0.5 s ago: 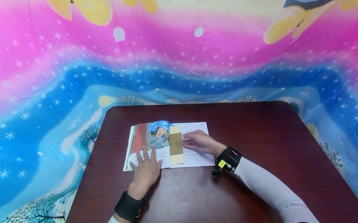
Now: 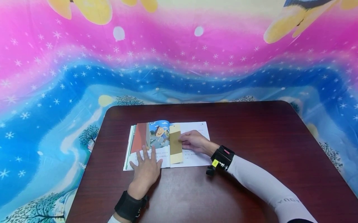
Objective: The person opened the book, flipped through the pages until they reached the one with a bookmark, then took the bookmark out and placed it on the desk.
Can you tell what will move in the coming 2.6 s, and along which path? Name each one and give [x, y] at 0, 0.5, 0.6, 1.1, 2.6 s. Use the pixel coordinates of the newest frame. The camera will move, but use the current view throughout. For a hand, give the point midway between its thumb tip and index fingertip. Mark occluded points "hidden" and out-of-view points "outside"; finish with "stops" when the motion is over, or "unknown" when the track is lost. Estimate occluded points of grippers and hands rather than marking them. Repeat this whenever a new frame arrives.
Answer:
cream and gold bookmark: [176, 144] [176, 143] [177, 142] [186, 142] hidden
right hand: [180, 139] [180, 140] [182, 140] [190, 139] unknown

